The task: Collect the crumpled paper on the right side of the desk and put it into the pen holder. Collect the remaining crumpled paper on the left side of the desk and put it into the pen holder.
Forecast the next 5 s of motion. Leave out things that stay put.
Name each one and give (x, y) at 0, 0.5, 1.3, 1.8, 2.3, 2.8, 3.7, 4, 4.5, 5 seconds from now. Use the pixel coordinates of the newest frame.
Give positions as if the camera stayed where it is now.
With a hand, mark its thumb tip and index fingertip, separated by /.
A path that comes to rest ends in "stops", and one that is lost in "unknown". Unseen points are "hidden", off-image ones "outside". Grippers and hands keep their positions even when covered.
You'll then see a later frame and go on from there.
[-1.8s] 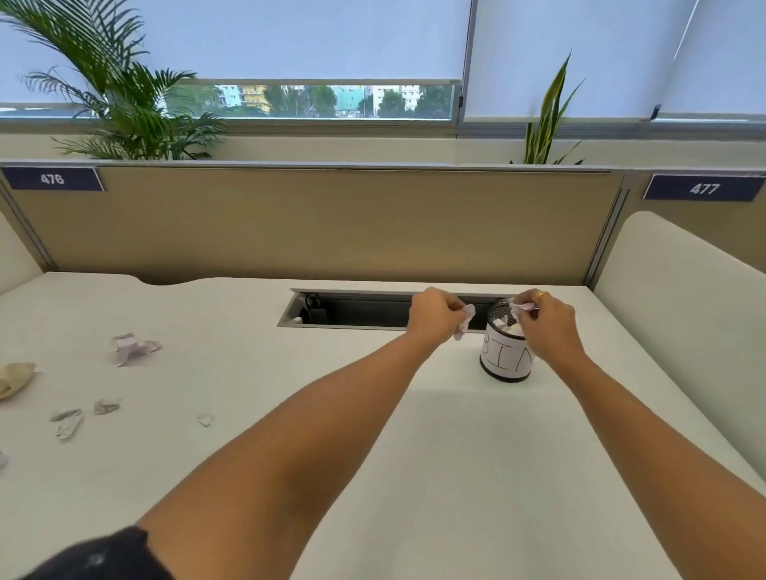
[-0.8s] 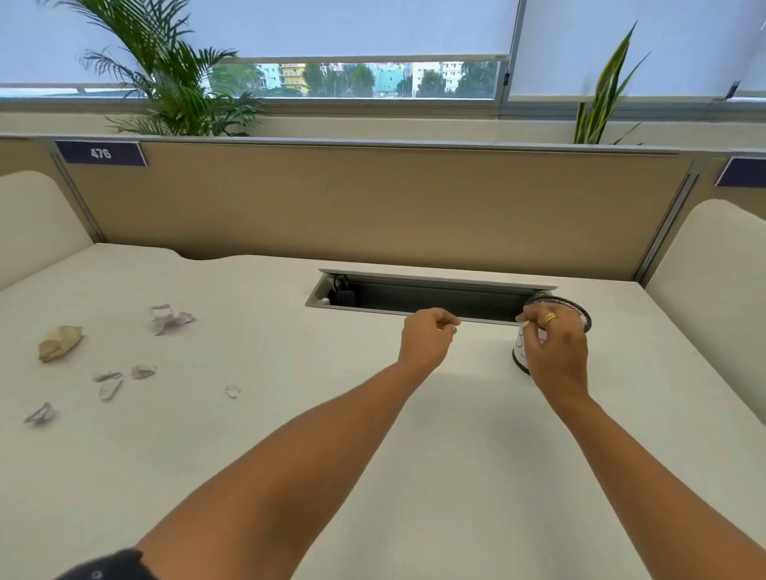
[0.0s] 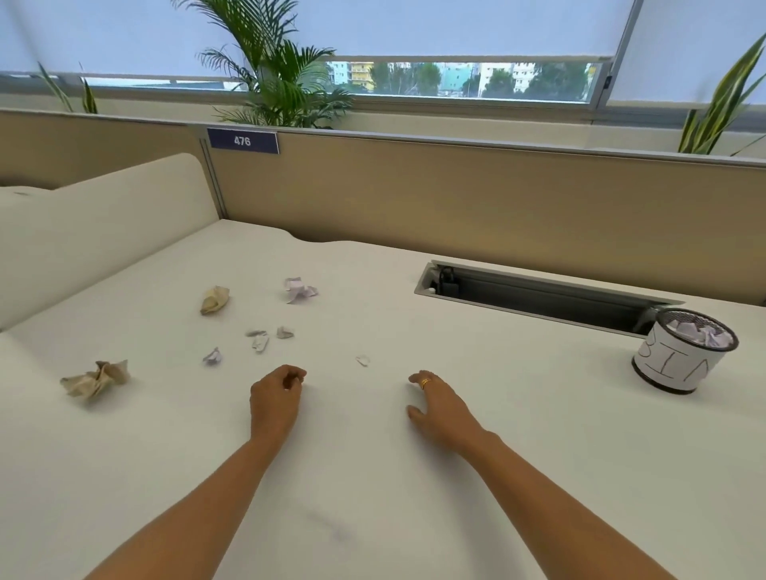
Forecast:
small white paper wad: (212, 356) (212, 356) hidden hidden hidden (428, 348) (695, 312) (696, 328) hidden hidden
bunch of small paper scraps: (284, 332) (284, 332) (263, 353) (289, 359) (316, 365) (471, 350) (713, 324) (705, 332) hidden hidden
left hand: (291, 384)/(306, 377) (234, 375)/(206, 350) (255, 351)/(259, 347) (248, 351)/(257, 345) (256, 359)/(267, 357) (419, 343)/(426, 342) (684, 323)/(693, 302) (664, 312)/(686, 291) (555, 333)/(561, 323) (392, 360)/(403, 346)
right hand: (408, 402)/(410, 372) (319, 372)/(342, 342) (265, 350)/(245, 326) (285, 349)/(280, 358) (323, 372)/(320, 373) (471, 349)/(468, 351) (729, 325)/(722, 308) (728, 329)/(713, 315) (677, 326)/(674, 340) (564, 354)/(563, 351)

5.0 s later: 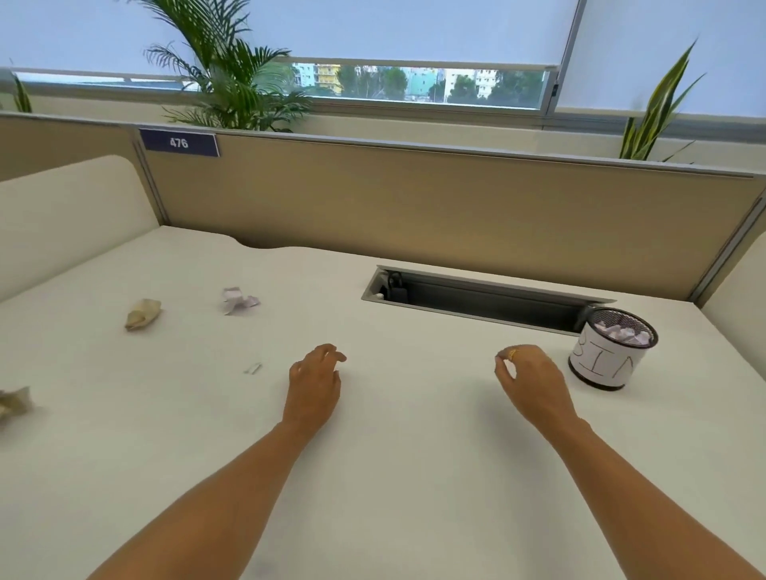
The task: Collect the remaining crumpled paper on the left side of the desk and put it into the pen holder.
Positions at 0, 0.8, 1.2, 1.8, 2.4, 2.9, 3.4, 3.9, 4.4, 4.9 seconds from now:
pale lilac crumpled paper: (238, 300) (238, 300) (238, 300) (238, 300) (238, 300) (238, 300) (238, 300) (238, 300) (221, 312) (244, 339)
left hand: (328, 372)/(342, 357) (207, 399)/(195, 385) (206, 402)/(195, 389) (221, 400)/(214, 386) (247, 387)/(234, 384) (250, 392)/(236, 398) (232, 372)/(222, 359) (222, 365)/(211, 350) (220, 361)/(211, 348) (217, 363)/(205, 350)
right hand: (498, 358)/(499, 354) (251, 386)/(250, 356) (245, 385)/(242, 382) (336, 382)/(325, 383) (597, 315)/(595, 316) (557, 322)/(594, 323) (359, 324)/(374, 306) (221, 324)/(229, 286) (211, 320)/(218, 302) (252, 339)/(243, 340)

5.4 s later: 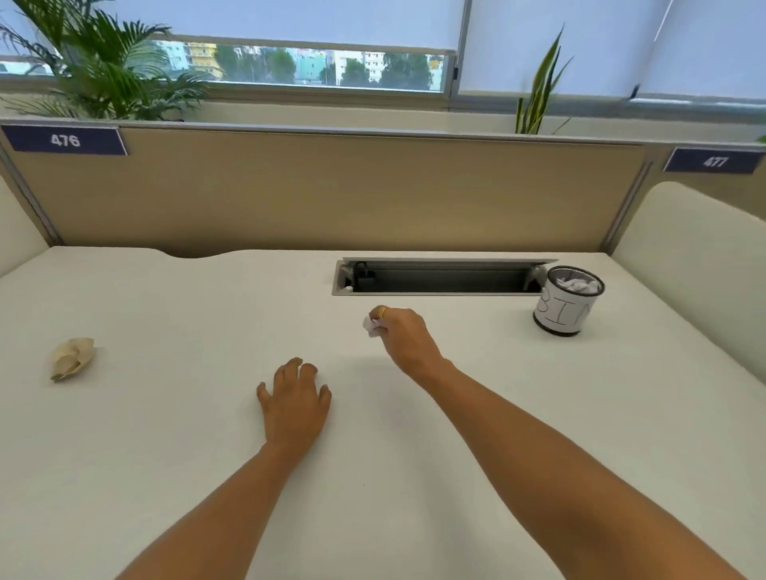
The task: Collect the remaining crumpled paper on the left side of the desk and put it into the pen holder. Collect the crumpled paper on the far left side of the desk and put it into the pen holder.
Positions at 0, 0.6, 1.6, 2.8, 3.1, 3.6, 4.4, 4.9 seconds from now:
pale lilac crumpled paper: (373, 325) (573, 265) hidden hidden hidden hidden hidden hidden
left hand: (321, 383)/(312, 368) (410, 377)/(392, 361) (409, 377)/(393, 362) (353, 423)/(334, 396) (213, 459)/(192, 435) outside (25, 455)/outside (0, 461)/(1, 438)
right hand: (380, 326)/(374, 328) (598, 258)/(588, 263) (548, 275)/(561, 296) (391, 378)/(384, 365) (294, 401)/(292, 392) (144, 418)/(131, 379) (74, 372)/(72, 356) (133, 405)/(109, 402)

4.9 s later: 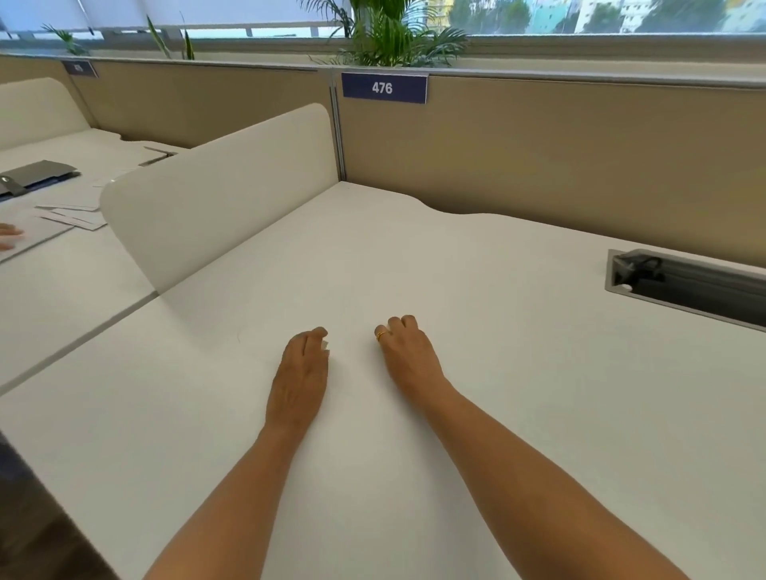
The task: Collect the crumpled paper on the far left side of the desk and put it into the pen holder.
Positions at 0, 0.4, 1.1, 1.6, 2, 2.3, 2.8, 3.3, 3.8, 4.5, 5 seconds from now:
large tan crumpled paper: (323, 346) (342, 362) (642, 368) outside outside outside outside outside outside outside outside
left hand: (322, 351)/(322, 333) (355, 373)/(344, 351) (648, 384)/(644, 342) outside outside outside outside outside outside outside outside
right hand: (405, 342)/(384, 331) (493, 399)/(467, 390) outside outside outside outside outside outside outside outside outside

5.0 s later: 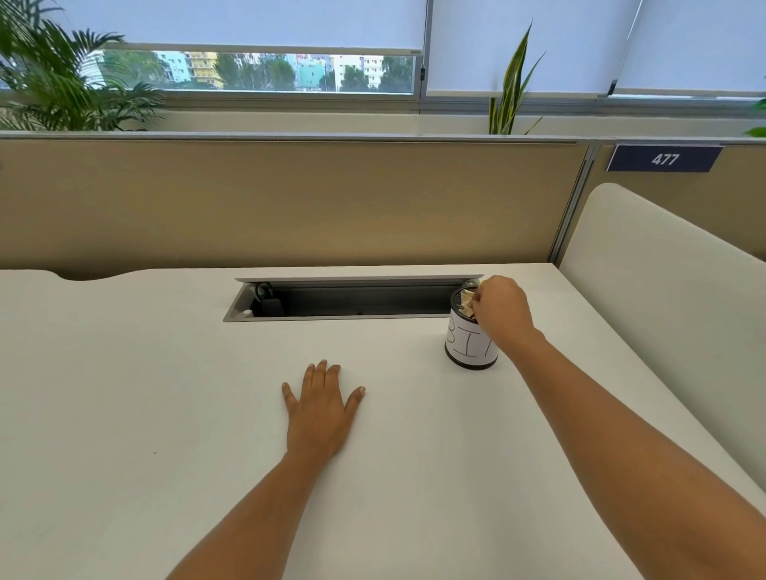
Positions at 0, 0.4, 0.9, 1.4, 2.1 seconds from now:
right hand: (483, 298)/(483, 300) (467, 299)/(472, 302) (476, 305)/(480, 297) (481, 303)/(484, 296) (477, 309)/(486, 294)

